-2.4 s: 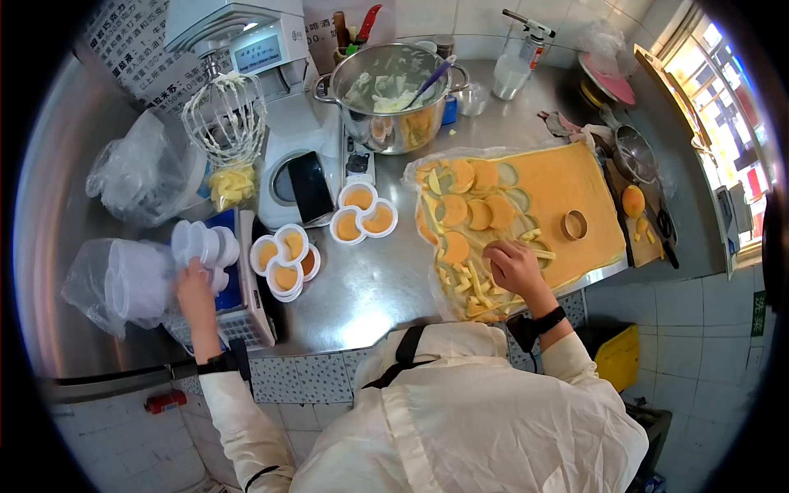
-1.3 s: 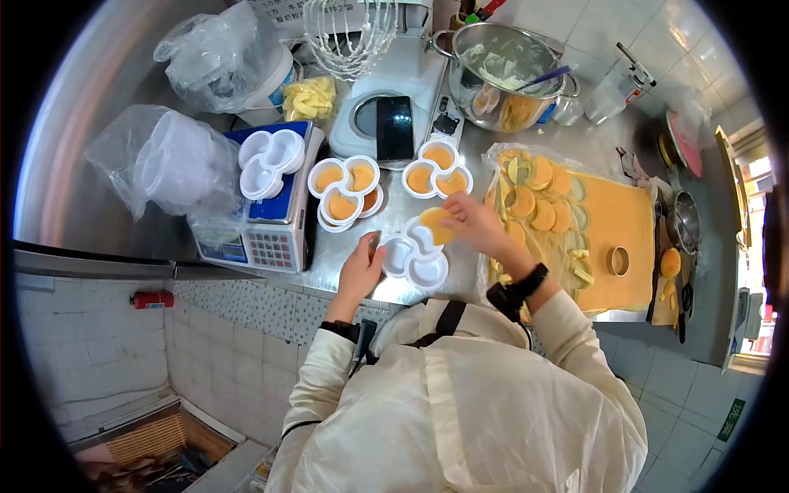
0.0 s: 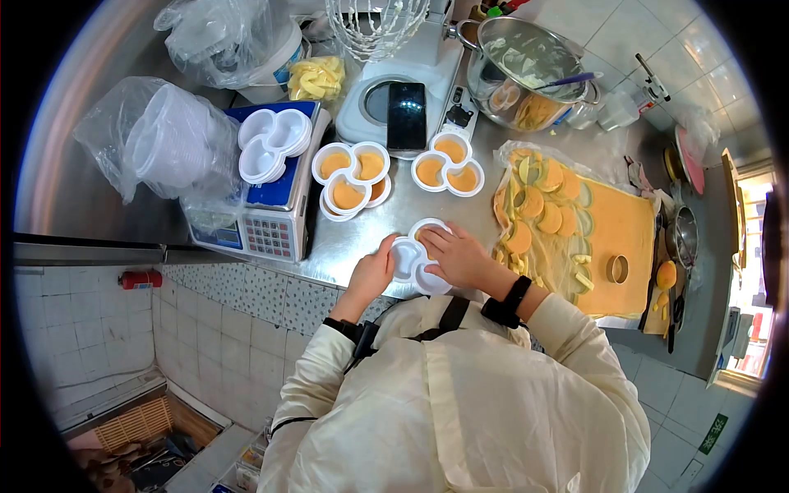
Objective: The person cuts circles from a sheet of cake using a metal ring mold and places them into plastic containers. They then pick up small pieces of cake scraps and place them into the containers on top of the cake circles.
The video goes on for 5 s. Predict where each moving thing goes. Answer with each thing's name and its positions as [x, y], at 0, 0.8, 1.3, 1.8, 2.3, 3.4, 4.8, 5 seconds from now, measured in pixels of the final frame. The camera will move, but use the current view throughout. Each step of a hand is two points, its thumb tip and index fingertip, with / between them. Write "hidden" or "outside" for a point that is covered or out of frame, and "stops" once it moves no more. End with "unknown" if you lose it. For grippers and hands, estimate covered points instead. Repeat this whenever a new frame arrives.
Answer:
round yellow cake slice: [428, 234] [425, 232] [422, 229] [422, 242] [408, 237] [396, 246] stops
round yellow cake slice: [550, 218] [550, 218] [550, 218] [551, 220] [547, 223] [434, 236] [424, 234] [424, 233]
left hand: [391, 253]/[394, 232] [389, 247]/[391, 227] [391, 254]/[393, 241] [391, 249]/[385, 239] [394, 239]/[399, 222] [395, 241]/[398, 231] [380, 232]/[382, 226] [376, 231]/[379, 224]
right hand: [428, 267]/[422, 236] [435, 263]/[431, 254] [439, 248]/[433, 240] [557, 215]/[565, 202] [547, 220]/[560, 203] [442, 230]/[440, 225] [442, 258]/[428, 256] [440, 259]/[420, 247]

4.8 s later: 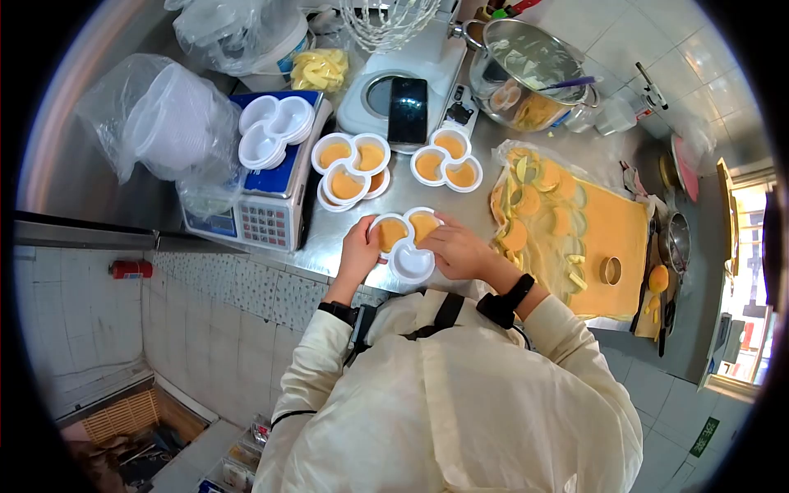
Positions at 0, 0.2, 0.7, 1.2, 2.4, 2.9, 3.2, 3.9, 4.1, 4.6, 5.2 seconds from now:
white three-cup plastic container: [407, 243] [406, 246] [413, 239] [424, 240] [426, 245] [430, 251] [431, 250] [426, 255] [426, 253] [428, 252] [433, 243]
round yellow cake slice: [391, 233] [391, 233] [400, 243] [430, 251] [434, 270] [434, 270] [434, 270] [434, 270] [434, 270] [434, 270] [440, 265]
round yellow cake slice: [423, 226] [423, 225] [419, 214] [430, 218] [413, 241] stops
round yellow cake slice: [561, 222] [561, 222] [561, 222] [568, 223] [444, 229] [447, 240] [448, 240] [445, 244] [445, 242] [445, 240] [452, 228]
left hand: [377, 224]/[379, 218] [373, 223]/[375, 216] [390, 242]/[391, 223] [396, 217]/[393, 204] [396, 234]/[401, 241] [399, 240]/[405, 246] [399, 241]/[406, 246] [399, 240]/[405, 243] stops
right hand: [439, 251]/[425, 248] [437, 252]/[417, 240] [435, 237]/[422, 221] [576, 212]/[579, 204] [451, 229]/[456, 217] [448, 229]/[460, 212] [440, 224]/[457, 209] [449, 252]/[449, 219] [446, 254]/[448, 220] [445, 244]/[448, 220] [461, 220]/[460, 211]

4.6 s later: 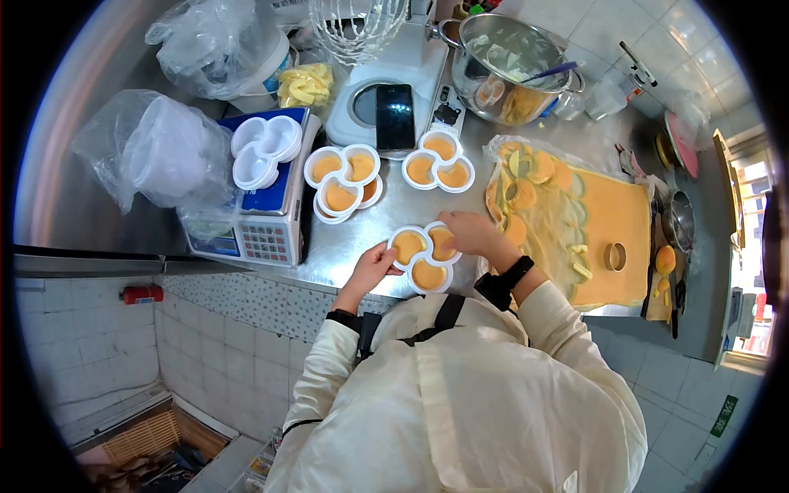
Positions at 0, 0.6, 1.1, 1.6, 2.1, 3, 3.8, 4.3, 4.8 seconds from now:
white three-cup plastic container: [427, 255] [430, 246] [445, 157] stops
white three-cup plastic container: [264, 148] [264, 148] [264, 148] [260, 146] [262, 141] [360, 184] [420, 253] [436, 261] [435, 260]
round yellow cake slice: [428, 275] [436, 268] [435, 172] stops
round yellow cake slice: [408, 246] [409, 240] [433, 140] stops
round yellow cake slice: [443, 242] [447, 230] [465, 156] stops
round yellow cake slice: [523, 195] [523, 195] [540, 210] [557, 226] [572, 242] [564, 236] [480, 214] [436, 244] [435, 241]
left hand: [394, 245]/[403, 248] [390, 244]/[399, 250] [343, 244]/[354, 250] [263, 174]/[256, 161] [251, 171]/[253, 158] [327, 230]/[330, 223] [384, 245]/[382, 238] [409, 267]/[404, 261] [411, 264]/[406, 259]
right hand: [443, 246]/[444, 222] [456, 221]/[454, 211] [476, 152]/[477, 151] [510, 172]/[518, 157] [576, 241]/[574, 236] [564, 229]/[564, 222] [489, 210]/[494, 193] [443, 235]/[439, 224] [447, 234]/[446, 231]

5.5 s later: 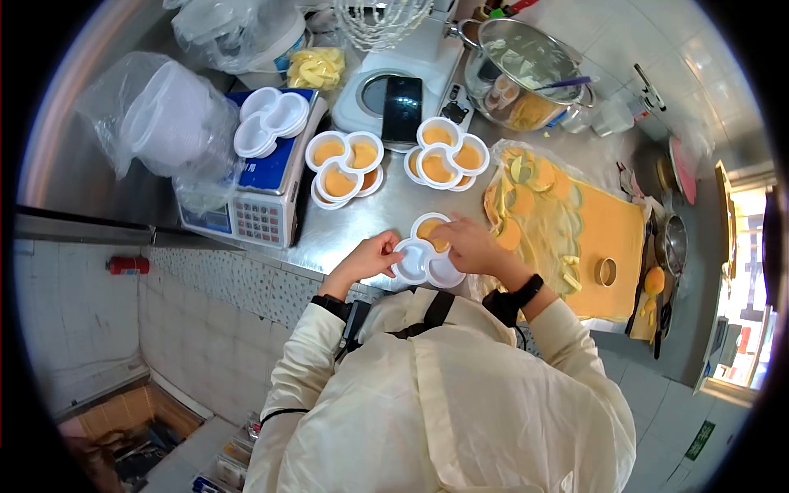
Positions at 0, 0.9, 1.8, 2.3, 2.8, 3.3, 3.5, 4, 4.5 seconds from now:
white three-cup plastic container: [429, 253] [417, 240] [409, 240] [415, 237] [418, 252] [417, 245] [414, 246] [414, 249] [413, 241]
round yellow cake slice: [432, 232] [410, 223] [394, 237] [397, 243] stops
round yellow cake slice: [508, 234] [508, 234] [508, 234] [502, 234] [435, 235] [427, 228] [427, 229] [427, 230] [422, 222]
left hand: [402, 253]/[399, 248] [397, 261]/[394, 263] [373, 242]/[365, 241] [383, 226]/[382, 218] [395, 231]/[396, 224] [392, 225]/[394, 216] stops
right hand: [450, 249]/[431, 234] [450, 235]/[441, 225] [528, 225]/[535, 213] [509, 230]/[517, 220] [437, 226]/[434, 214] [430, 229]/[425, 217] [439, 260]/[437, 246] [428, 256]/[424, 236] [435, 244]/[421, 225]

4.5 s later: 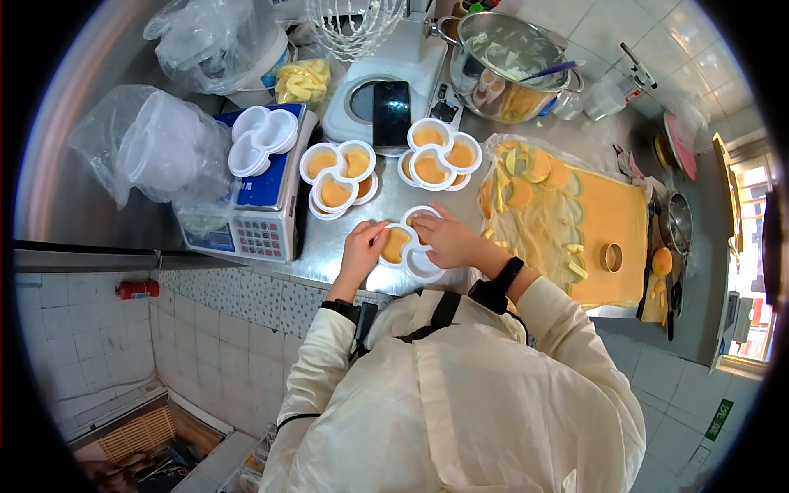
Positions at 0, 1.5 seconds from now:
round yellow cake slice: [420, 224] [393, 222]
left hand: [386, 230]/[387, 219] [377, 230]/[370, 217]
right hand: [435, 245]/[419, 228] [523, 188]/[531, 183]

